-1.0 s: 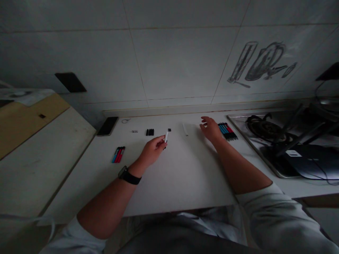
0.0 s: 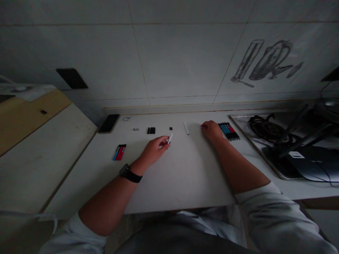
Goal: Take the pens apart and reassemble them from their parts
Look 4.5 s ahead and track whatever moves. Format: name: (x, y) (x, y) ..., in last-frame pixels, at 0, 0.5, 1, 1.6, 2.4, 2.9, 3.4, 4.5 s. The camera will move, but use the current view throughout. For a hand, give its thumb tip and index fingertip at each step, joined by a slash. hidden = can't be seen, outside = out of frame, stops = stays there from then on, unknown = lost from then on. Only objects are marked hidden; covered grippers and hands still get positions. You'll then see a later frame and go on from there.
white pen barrel with black clicker: (169, 140) (173, 141) (173, 143) (181, 139) (179, 152) (175, 150) (175, 148) (182, 150)
left hand: (169, 145)/(170, 140) (170, 146)/(170, 143) (171, 147)/(171, 144) (172, 146)/(173, 143) (151, 132)/(151, 129) (140, 134)/(139, 127) (140, 134)/(141, 129) (146, 128)/(147, 127)
right hand: (203, 127)/(201, 127) (182, 136)/(182, 135) (178, 141)/(177, 140) (183, 133)/(180, 130) (179, 153)/(176, 153) (176, 151)/(173, 149) (176, 148)/(172, 147) (160, 132)/(157, 132)

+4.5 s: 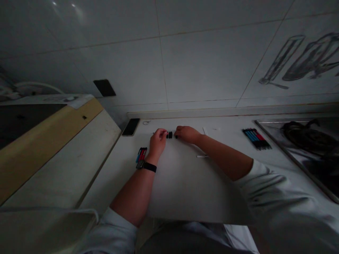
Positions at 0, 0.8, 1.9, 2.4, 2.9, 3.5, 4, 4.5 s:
black pen grip section: (176, 135) (193, 137) (192, 141) stops
silver pen tip cone: (166, 133) (186, 138) (187, 141) stops
left hand: (166, 133)/(167, 132) (185, 140)/(184, 137) (187, 142)/(186, 142) (187, 141)/(186, 142) (186, 142)/(185, 147) (185, 143)/(186, 142) stops
right hand: (179, 137)/(176, 136) (195, 139)/(191, 138) (196, 143)/(192, 140) (197, 143)/(193, 141) (197, 144)/(192, 142) stops

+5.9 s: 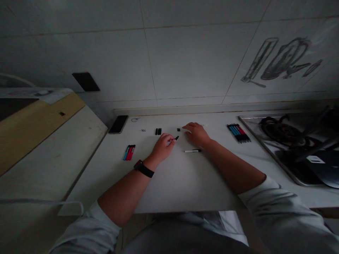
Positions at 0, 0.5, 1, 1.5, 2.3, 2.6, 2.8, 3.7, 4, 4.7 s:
thin white pen refill: hidden hidden hidden hidden hidden hidden (196, 134) (192, 139) (185, 137) (184, 139)
right hand: (187, 132)/(182, 128) (185, 131)/(181, 129) (187, 130)/(185, 130) (184, 135)/(186, 135) (190, 130)/(188, 129) (201, 127)/(199, 126) (201, 135)/(196, 133) (194, 142)/(192, 142) (191, 137)/(188, 139) (189, 137)/(187, 139)

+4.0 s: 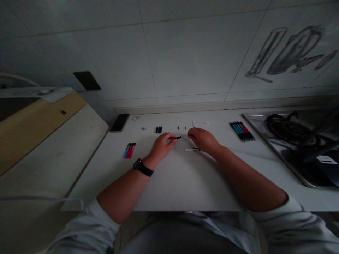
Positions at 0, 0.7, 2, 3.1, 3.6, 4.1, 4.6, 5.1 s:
white pen barrel with black clicker: (193, 150) (193, 150) (193, 150) (195, 132) (188, 138) stops
thin white pen refill: (185, 135) (184, 137) (178, 129) (183, 134) hidden hidden hidden hidden
right hand: (191, 136)/(188, 137) (190, 135)/(187, 137) (193, 137)/(190, 134) (192, 132)/(189, 132) (186, 138)/(185, 138) stops

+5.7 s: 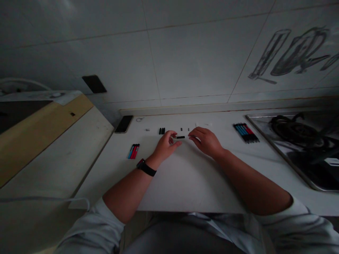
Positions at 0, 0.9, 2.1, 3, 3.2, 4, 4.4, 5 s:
white pen barrel with black clicker: (193, 138) (192, 139) (191, 140) (191, 133) (199, 133) stops
black pen grip section: (181, 138) (181, 139) (181, 140) (186, 142) (198, 143) stops
silver pen tip cone: (175, 138) hidden hidden hidden (198, 149) stops
left hand: (180, 140)/(177, 136) (178, 138)/(178, 142) (179, 141)/(179, 143) (184, 145)/(184, 146) (183, 143)/(185, 146) (183, 144)/(184, 148) stops
right hand: (190, 137)/(188, 138) (190, 139)/(187, 138) (190, 140)/(187, 139) (195, 129)/(195, 128) (199, 125)/(200, 121) (203, 123)/(204, 119) stops

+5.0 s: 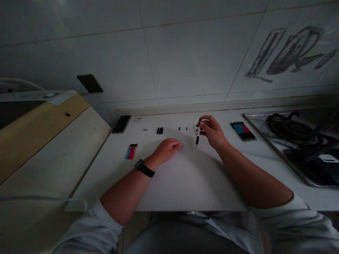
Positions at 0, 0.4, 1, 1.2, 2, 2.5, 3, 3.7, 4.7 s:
white pen barrel with black clicker: (199, 131) (197, 132) (201, 129) (209, 123) (234, 130) (231, 126) (231, 126) (235, 131) (235, 131)
black pen grip section: (197, 140) (197, 142) (200, 139) (206, 132) (238, 137) hidden hidden (239, 138) (239, 138)
silver pen tip cone: (197, 147) (197, 148) (199, 145) (204, 139) (240, 142) hidden hidden hidden hidden
left hand: (182, 145)/(183, 149) (182, 145)/(183, 149) (182, 145)/(183, 149) (182, 145)/(183, 149) (182, 146)/(183, 148) (182, 146)/(183, 148) (182, 147)/(183, 148) (182, 147)/(183, 148) (144, 131)/(145, 132)
right hand: (200, 122)/(202, 119) (199, 123)/(200, 120) (201, 121)/(203, 117) (210, 115)/(214, 111) (231, 124)/(231, 123) (232, 126)/(232, 125) (233, 126)/(233, 125) (249, 107)/(242, 107) (187, 148)/(187, 150)

